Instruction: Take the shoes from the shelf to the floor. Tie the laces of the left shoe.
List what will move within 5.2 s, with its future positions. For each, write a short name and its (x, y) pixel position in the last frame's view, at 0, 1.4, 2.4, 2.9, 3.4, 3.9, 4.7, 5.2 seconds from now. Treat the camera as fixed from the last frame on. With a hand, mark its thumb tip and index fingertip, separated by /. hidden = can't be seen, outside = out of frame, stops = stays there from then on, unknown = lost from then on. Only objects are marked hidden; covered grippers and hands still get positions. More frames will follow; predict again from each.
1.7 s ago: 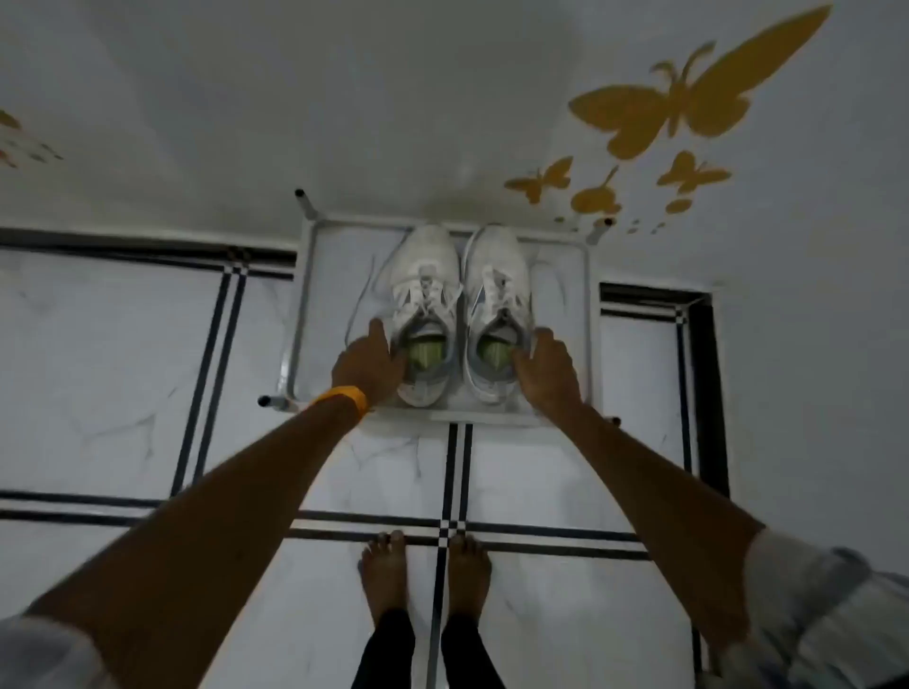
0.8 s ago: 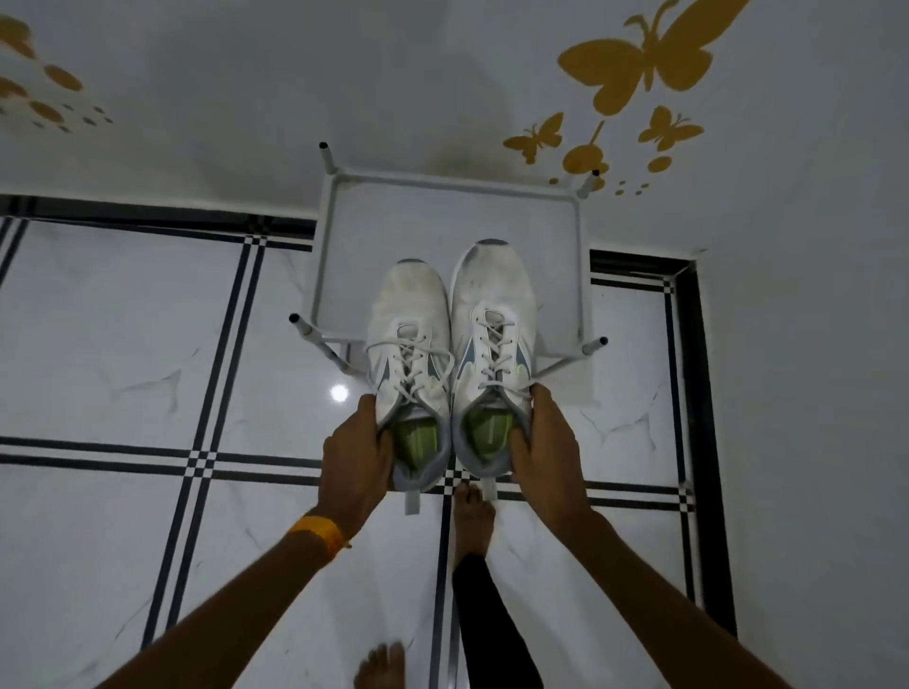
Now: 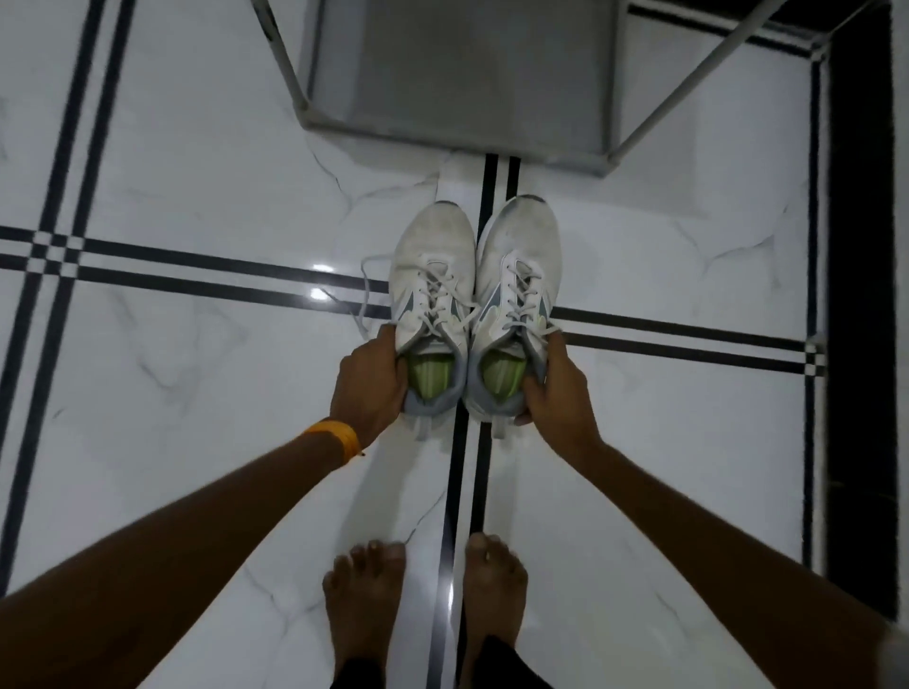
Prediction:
white sneaker: (432, 308) (435, 346) (418, 388) (419, 373) (415, 383) (419, 358) (420, 342) (421, 339)
white sneaker: (513, 308) (506, 339) stops
left hand: (404, 347)/(399, 335) (432, 325)/(405, 335) (479, 330)/(450, 331) (473, 261)/(459, 285) (448, 281)/(459, 238) (457, 261)/(437, 280) (315, 276)/(314, 255) (387, 291)/(383, 269)
right hand: (530, 372)/(546, 321) (457, 330)/(470, 334) (499, 242)/(529, 286) (461, 289)/(454, 275) (486, 211)/(477, 243) (478, 239)/(474, 230) (544, 281)/(551, 285) (509, 299)/(509, 272)

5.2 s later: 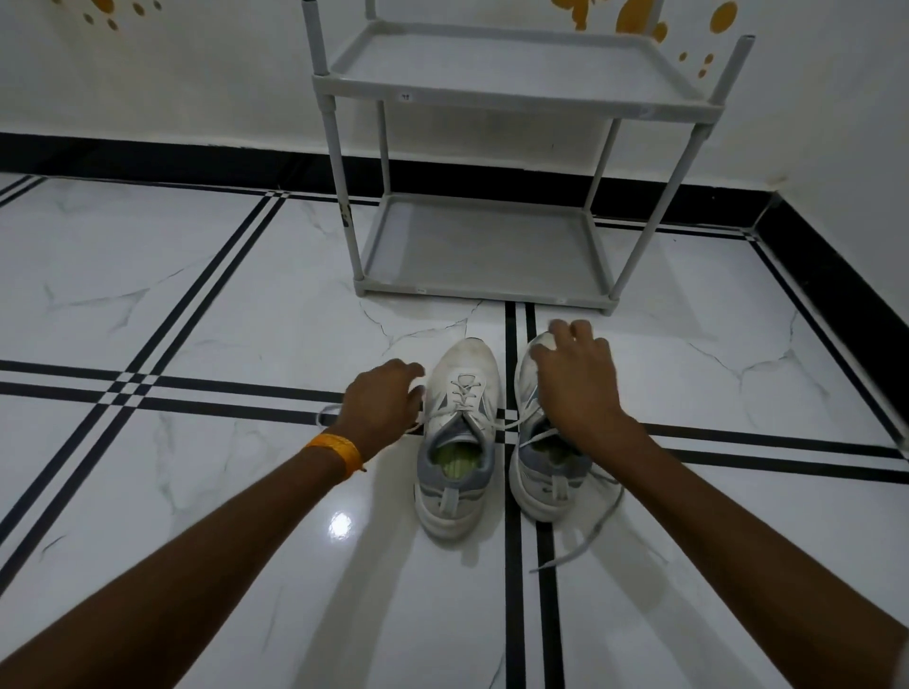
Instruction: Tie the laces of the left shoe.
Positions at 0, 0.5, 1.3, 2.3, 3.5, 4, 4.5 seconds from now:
left hand: (425, 383)/(420, 369) (434, 417)/(437, 401) (444, 418)/(439, 417) (462, 379)/(466, 375) (480, 385)/(470, 386) (475, 389)/(466, 385) (462, 395)/(465, 392)
right hand: (546, 381)/(541, 357) (518, 421)/(509, 407) (470, 390)/(462, 390) (464, 388)/(466, 382) (468, 406)/(465, 380) (479, 402)/(472, 396) (475, 402)/(474, 399)

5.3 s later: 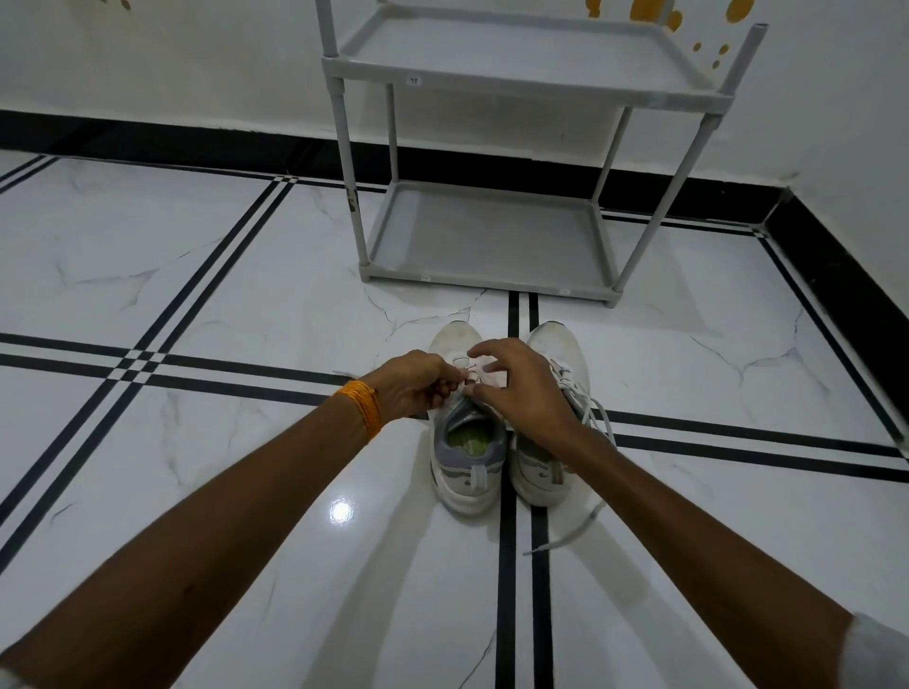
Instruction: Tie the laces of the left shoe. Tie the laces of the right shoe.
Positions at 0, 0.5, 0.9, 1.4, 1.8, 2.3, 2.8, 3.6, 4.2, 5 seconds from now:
white sneaker: (464, 419) (464, 416) (465, 418) (465, 416) (464, 417) (465, 417) (463, 422) (459, 424) (402, 418) (413, 413)
left hand: (465, 376)/(459, 383) (443, 387)/(443, 381) (421, 376)/(422, 379) (392, 385)/(383, 387) (388, 397)/(382, 396) (423, 369)/(401, 359) (456, 415)/(462, 383) (403, 428)/(407, 415) (366, 409)/(363, 397) (567, 377)/(568, 380)
right hand: (467, 384)/(469, 356) (513, 400)/(516, 395) (511, 390)/(519, 405) (522, 403)/(528, 386) (529, 407)/(527, 384) (517, 408)/(518, 381) (500, 412)/(500, 411) (513, 417)/(507, 415) (447, 413)/(447, 422) (572, 420)/(582, 400)

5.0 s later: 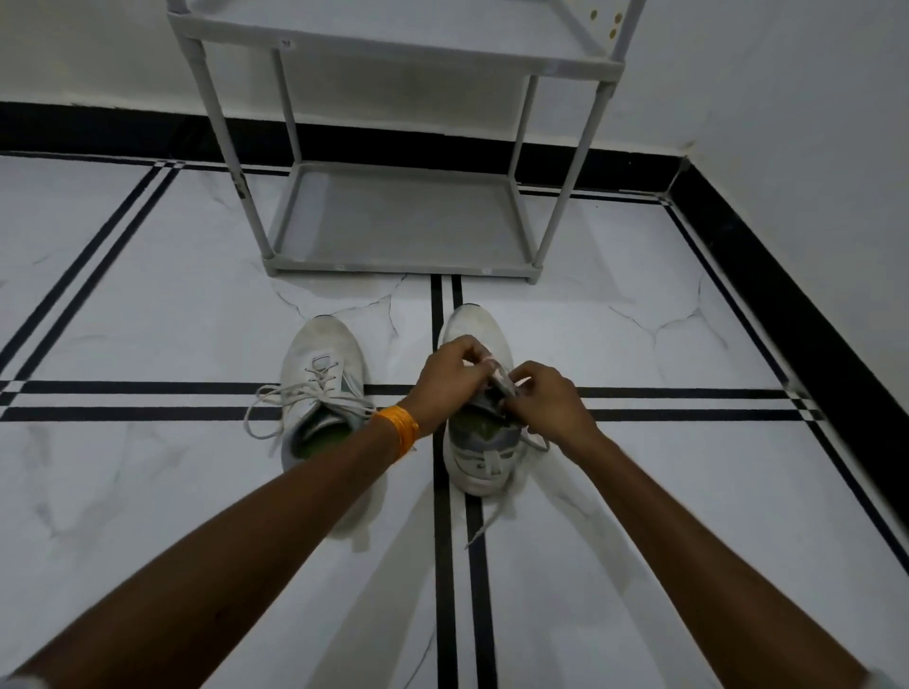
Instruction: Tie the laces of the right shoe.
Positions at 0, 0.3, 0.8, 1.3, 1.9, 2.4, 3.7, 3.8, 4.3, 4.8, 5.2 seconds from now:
white sneaker: (480, 401) (479, 400) (464, 400) (445, 407) (441, 411) (443, 412) (449, 416) stops
left hand: (488, 360)/(489, 363) (384, 285)/(382, 299) (449, 381)/(457, 354) (446, 376)/(429, 384) (447, 410)/(414, 410) (443, 400)/(408, 402) (469, 362)/(466, 355) (470, 361)/(480, 344) (475, 324)/(455, 332) (460, 363)/(458, 317) (470, 348)/(447, 322)
right hand: (498, 402)/(507, 381) (497, 411)/(507, 384) (484, 404)/(488, 392) (457, 377)/(471, 389) (447, 392)/(470, 406) (448, 386)/(474, 392) (477, 300)/(478, 290) (473, 309)/(467, 298) (474, 325)/(453, 305) (452, 263)/(471, 285) (489, 199)/(498, 235)

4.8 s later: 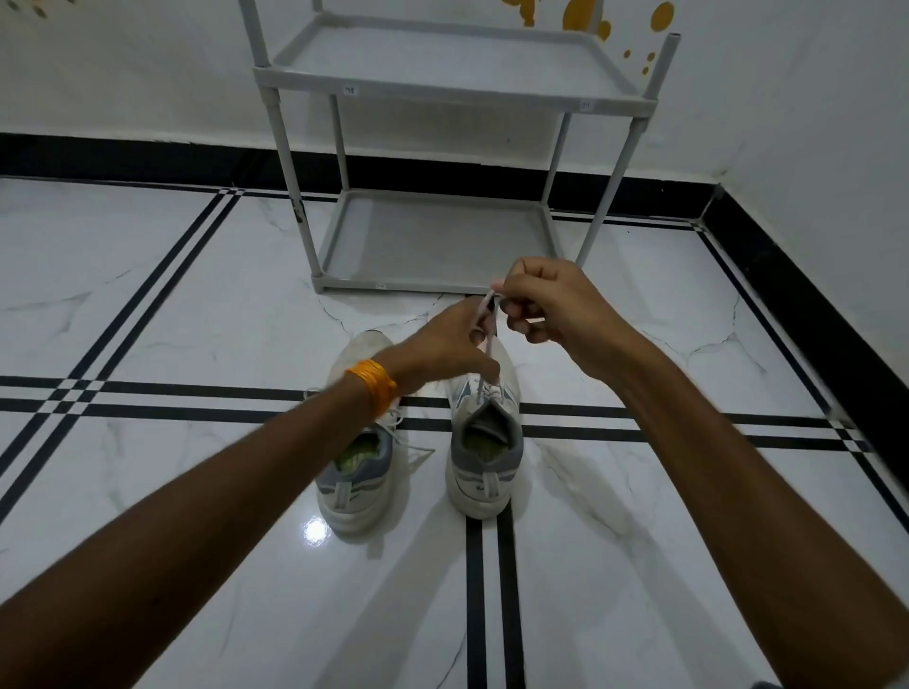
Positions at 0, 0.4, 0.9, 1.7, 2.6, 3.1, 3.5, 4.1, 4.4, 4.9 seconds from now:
left hand: (497, 376)/(495, 333) (506, 362)/(484, 337) (471, 322)/(480, 300) (488, 307)/(484, 335) (468, 397)/(469, 398) (443, 411)/(453, 388) (430, 415)/(450, 391) (430, 426)/(448, 407) (436, 416)/(441, 403) (470, 382)/(477, 390)
right hand: (493, 282)/(511, 302) (530, 225)/(538, 257) (509, 210)/(527, 247) (474, 331)/(489, 330) (504, 408)/(506, 409) (547, 418)/(536, 422) (544, 421)/(537, 426) (477, 394)/(475, 381) (469, 391)/(476, 379) (475, 403)/(471, 383)

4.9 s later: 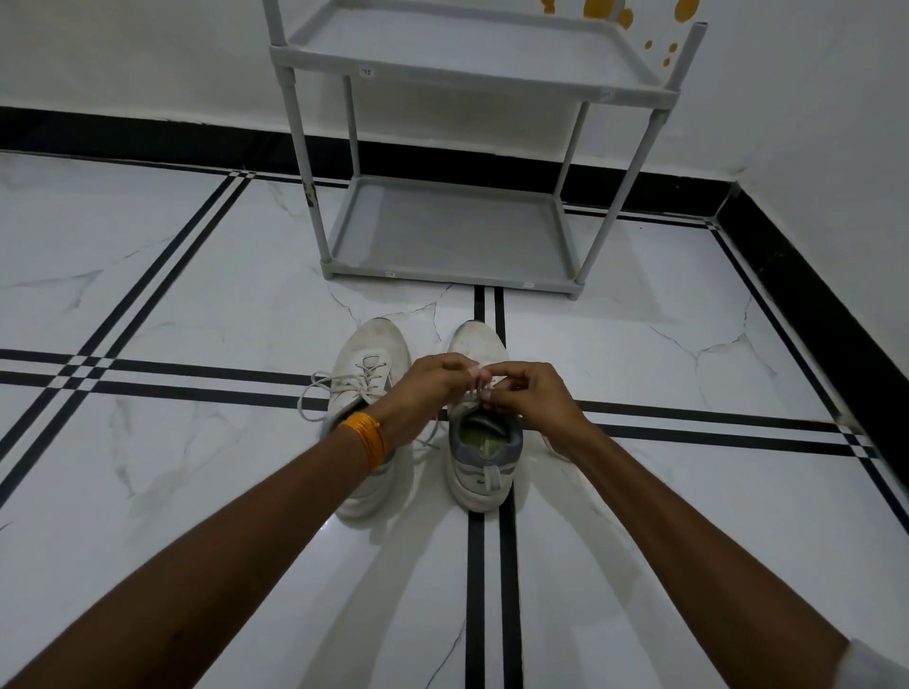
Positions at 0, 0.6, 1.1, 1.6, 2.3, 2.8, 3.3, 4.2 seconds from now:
left hand: (478, 373)/(485, 381) (488, 376)/(495, 362) (498, 382)/(489, 374) (494, 374)/(482, 380) (488, 382)/(490, 378) (485, 384)/(488, 392) (487, 380)/(485, 384) (430, 386)/(427, 394)
right hand: (482, 394)/(479, 373) (483, 398)/(483, 372) (485, 401)/(481, 370) (488, 393)/(496, 367) (496, 381)/(491, 378) (499, 385)/(492, 379) (487, 377)/(493, 372) (536, 406)/(542, 421)

